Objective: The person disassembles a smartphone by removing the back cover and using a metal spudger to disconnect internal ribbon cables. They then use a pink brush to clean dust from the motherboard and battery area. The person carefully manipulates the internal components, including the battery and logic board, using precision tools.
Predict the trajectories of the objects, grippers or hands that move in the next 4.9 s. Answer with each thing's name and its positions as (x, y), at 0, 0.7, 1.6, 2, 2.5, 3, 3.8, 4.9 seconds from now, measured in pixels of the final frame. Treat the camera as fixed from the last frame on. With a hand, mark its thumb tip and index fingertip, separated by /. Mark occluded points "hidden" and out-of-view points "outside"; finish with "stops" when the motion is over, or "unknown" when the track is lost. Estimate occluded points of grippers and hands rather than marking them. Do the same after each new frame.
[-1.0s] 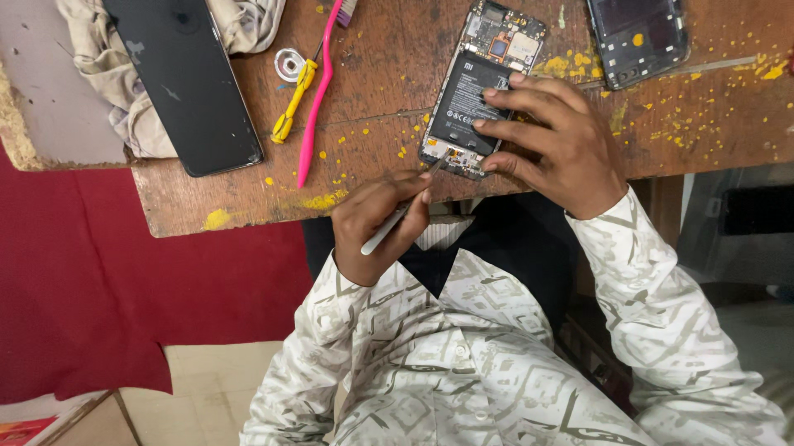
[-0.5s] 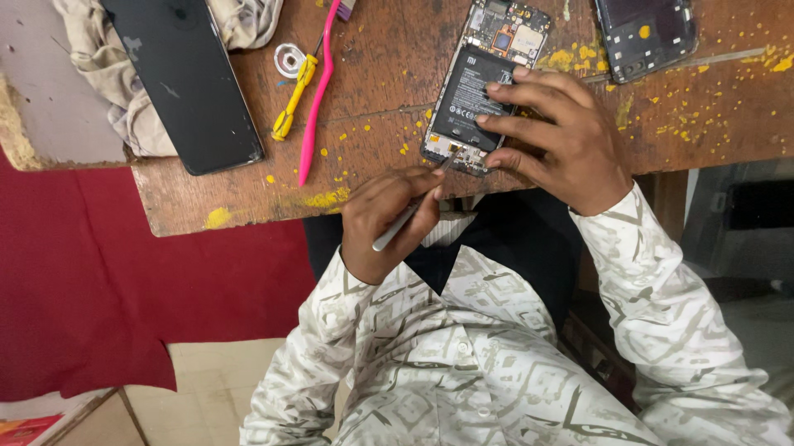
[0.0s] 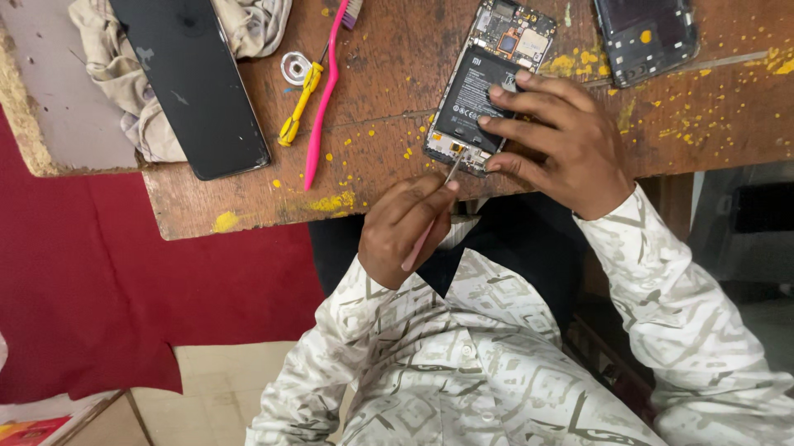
metal tweezers: (431, 216) (423, 205) (441, 214) (429, 208) (439, 213) (385, 144) (408, 177) (395, 181)
opened smartphone with exposed battery: (490, 88) (491, 89) (489, 85) (490, 83) (492, 78) (491, 76) (494, 118) (508, 89)
left hand: (448, 202)/(452, 183) (445, 195)/(446, 180) (458, 201)/(461, 184) (448, 197)/(451, 181) (453, 209)/(459, 185) (402, 132)/(395, 111) (421, 177)/(402, 154) (426, 164)/(405, 157)
right hand: (493, 169)/(486, 124) (508, 132)/(502, 102) (503, 134)/(510, 81) (503, 133)/(525, 53) (505, 133)/(527, 51) (481, 167)/(514, 72) (478, 180)/(505, 97) (474, 156)/(499, 97)

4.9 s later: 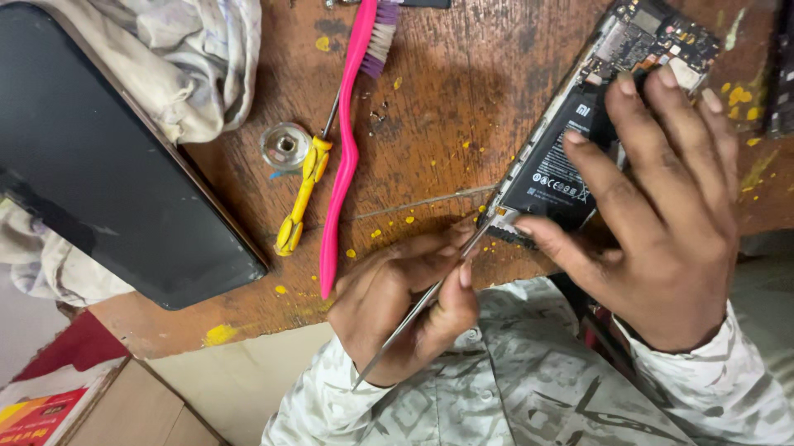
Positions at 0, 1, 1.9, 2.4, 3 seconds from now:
metal tweezers: (424, 301) (426, 293) (439, 294) (428, 278) (450, 247)
opened smartphone with exposed battery: (595, 130) (590, 142) (582, 144) (576, 145) (592, 161)
left hand: (468, 268)/(438, 261) (471, 256)/(441, 250) (474, 257)/(448, 259) (466, 253)/(439, 251) (455, 252)/(455, 210)
right hand: (525, 219)/(579, 145) (525, 208)/(574, 130) (520, 207)/(573, 129) (512, 210)/(564, 139) (517, 215)/(595, 156)

